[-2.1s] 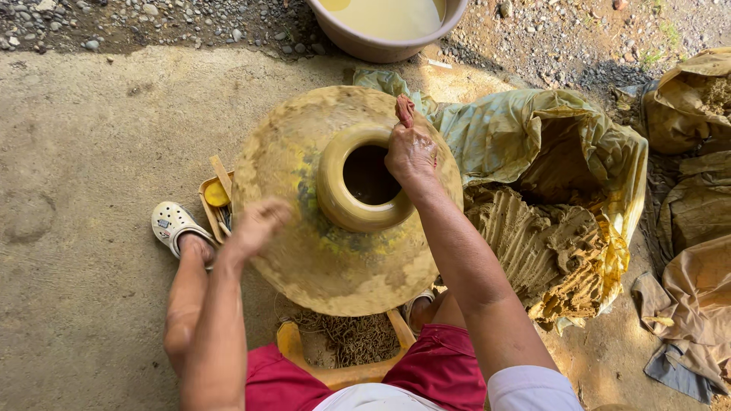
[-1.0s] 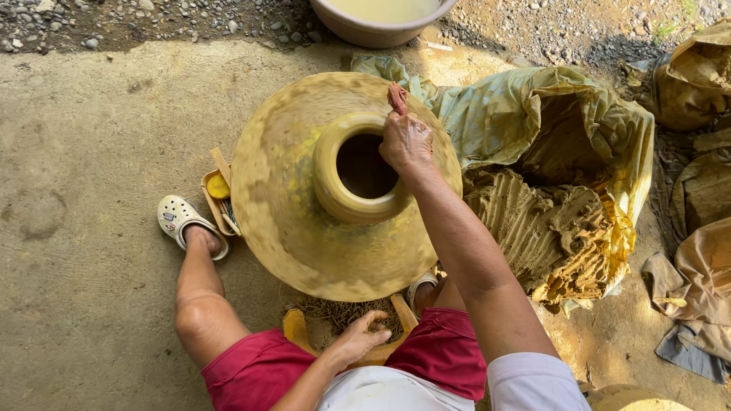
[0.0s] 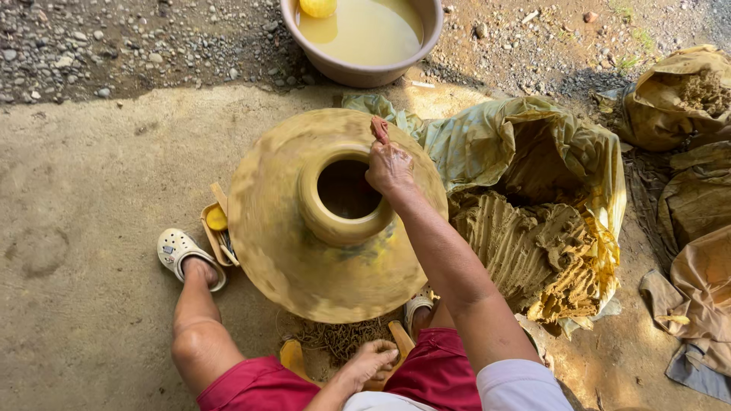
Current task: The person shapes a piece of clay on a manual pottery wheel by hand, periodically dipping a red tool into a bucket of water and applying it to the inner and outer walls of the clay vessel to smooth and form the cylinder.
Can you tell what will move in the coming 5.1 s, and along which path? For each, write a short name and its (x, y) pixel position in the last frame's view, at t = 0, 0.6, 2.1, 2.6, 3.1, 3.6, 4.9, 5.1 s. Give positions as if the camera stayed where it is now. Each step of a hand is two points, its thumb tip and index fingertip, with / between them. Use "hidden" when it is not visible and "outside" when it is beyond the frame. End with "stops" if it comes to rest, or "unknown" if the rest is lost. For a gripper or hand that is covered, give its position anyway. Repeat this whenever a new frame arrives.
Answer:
wet clay vessel: (348, 193) (349, 196) (347, 191) (346, 192) (349, 192) (348, 191) (334, 177) (341, 181)
red smoothing cloth: (380, 131) (383, 136) (388, 134) (388, 134) (389, 134) (389, 133) (376, 118) (370, 117)
left hand: (394, 349)/(393, 345) (352, 312)/(355, 313) (260, 248)/(249, 254) (389, 349)/(385, 338) (386, 353)/(381, 341) (233, 211)/(211, 206) (264, 192)/(279, 170) (283, 208)/(292, 184)
right hand: (375, 169)/(380, 154) (378, 171)/(383, 153) (380, 169)/(385, 158) (381, 167)/(386, 157) (382, 169)/(387, 159) (382, 166)/(387, 157) (366, 154)/(374, 132) (369, 152)/(371, 146)

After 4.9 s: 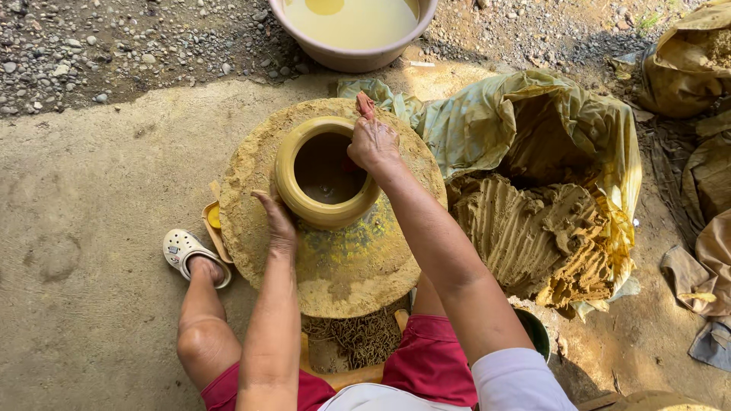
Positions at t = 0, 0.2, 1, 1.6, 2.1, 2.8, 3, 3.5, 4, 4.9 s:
wet clay vessel: (327, 172) (334, 176) (333, 180) (343, 184) (345, 184) (343, 183) (343, 181) (348, 185) (346, 180) (344, 179)
red smoothing cloth: (365, 108) (360, 108) (360, 113) (377, 120) (377, 121) (378, 119) (377, 116) (381, 122) (377, 115) (379, 116)
left hand: (255, 193)/(272, 169) (274, 207)/(286, 182) (244, 225)/(209, 229) (393, 333)/(387, 318) (291, 235)/(271, 222) (398, 345)/(392, 327) (395, 346)/(390, 326) (248, 215)/(214, 217) (238, 227)/(217, 227) (235, 242)/(226, 249)
right hand: (358, 146)/(365, 124) (362, 144)/(363, 138) (359, 151)/(363, 140) (374, 152)/(377, 144) (375, 154)/(378, 145) (378, 150)/(381, 143) stops

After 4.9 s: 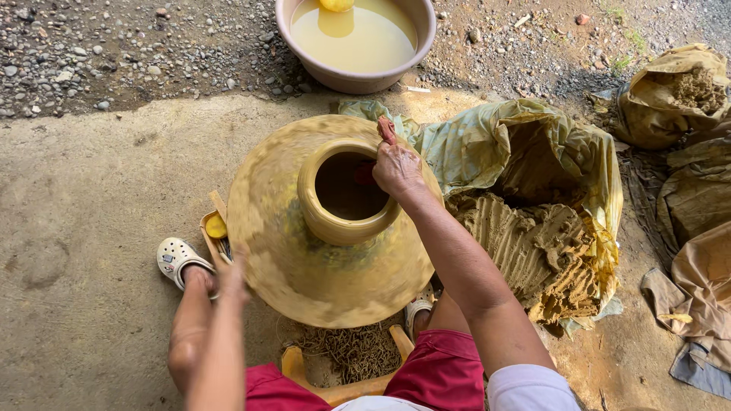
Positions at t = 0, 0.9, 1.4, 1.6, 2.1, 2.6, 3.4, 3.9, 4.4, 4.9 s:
left hand: (233, 249)/(221, 257) (381, 358)/(378, 346) (380, 359)/(375, 344) (375, 359)/(369, 339) (246, 216)/(218, 206) (389, 355)/(385, 344) (246, 238)/(220, 252) (390, 344)/(388, 334) (390, 350)/(387, 340) (391, 352)/(385, 338)

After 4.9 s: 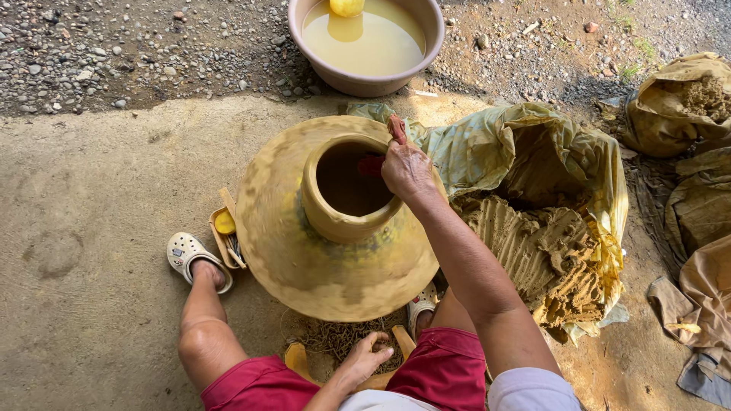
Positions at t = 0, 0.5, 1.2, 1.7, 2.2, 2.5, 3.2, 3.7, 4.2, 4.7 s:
red smoothing cloth: (396, 134) (396, 133) (397, 130) (398, 133) (401, 131) (394, 135) (398, 151) (394, 159) stops
left hand: (392, 351)/(387, 338) (324, 277)/(322, 262) (384, 338)/(383, 330) (383, 340)/(380, 334) (383, 344)/(380, 338) (384, 343)/(381, 335) stops
right hand: (393, 159)/(397, 156) (393, 159)/(396, 154) (394, 157)/(396, 152) (396, 157)/(397, 154) (374, 156)/(395, 158) (386, 169)/(394, 162) (397, 169)/(402, 147) (391, 172)/(399, 144) (395, 173)/(406, 131) (399, 169)/(410, 130)

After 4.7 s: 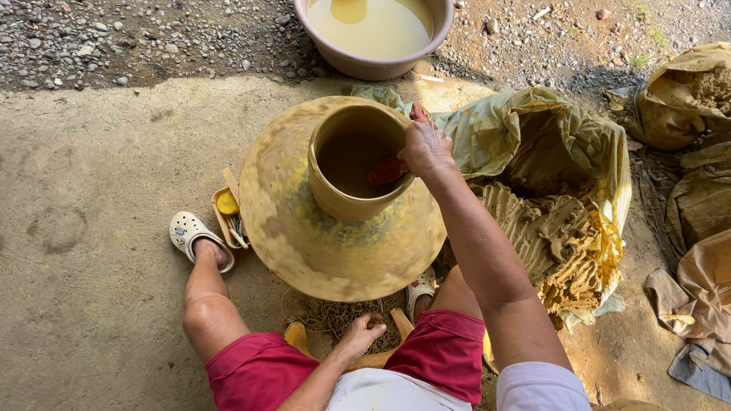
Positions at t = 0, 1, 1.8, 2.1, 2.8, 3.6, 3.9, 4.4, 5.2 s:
round clay-covered pottery wheel: (343, 199) (338, 194) (340, 185) (345, 189) (337, 187) (308, 204) (331, 213) (337, 213) (336, 209)
wet clay vessel: (360, 161) (354, 161) (336, 167) (336, 167) (336, 167) (336, 167) (336, 167) (332, 172) (336, 173)
red smoothing cloth: (404, 146) (399, 137) (652, 333) (534, 318) (503, 307) (525, 333) stops
flat wooden paddle: hidden hidden outside outside outside outside (594, 238) (410, 189) (415, 189)
left hand: (385, 327)/(381, 319) (384, 322)/(380, 313) (361, 319)/(360, 306) (370, 319)/(368, 308) (371, 322)/(367, 313) (236, 239)/(204, 257) (383, 356)/(388, 337) (393, 148)/(377, 172) (403, 147)/(385, 164)
right hand: (406, 156)/(417, 117) (404, 140)/(416, 114) (622, 307)/(616, 303) (516, 306)/(515, 307) (469, 321)/(496, 317) (576, 387)/(598, 372) (566, 235)/(575, 224) (390, 191)/(395, 176) (390, 193)/(395, 178)

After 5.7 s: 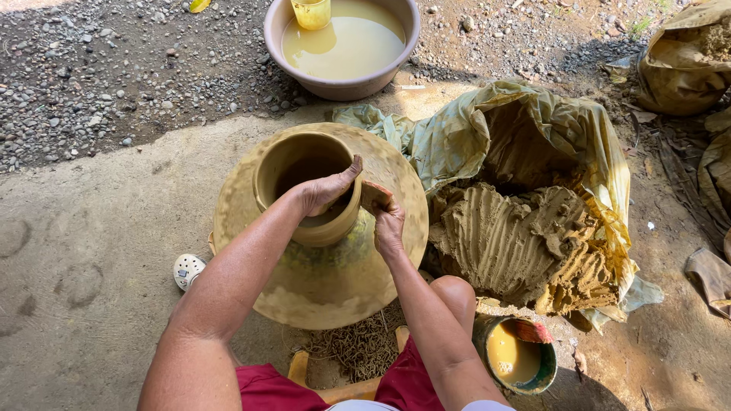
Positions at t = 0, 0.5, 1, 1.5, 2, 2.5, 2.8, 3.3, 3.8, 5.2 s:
left hand: (357, 157)/(362, 175) (361, 159)/(360, 170) (374, 158)/(375, 177) (373, 161)/(375, 182) (376, 169)/(387, 194) (387, 175)/(387, 201) (385, 177)/(384, 200) (381, 176)/(377, 196) (380, 183)/(352, 181) (288, 304)/(289, 308)

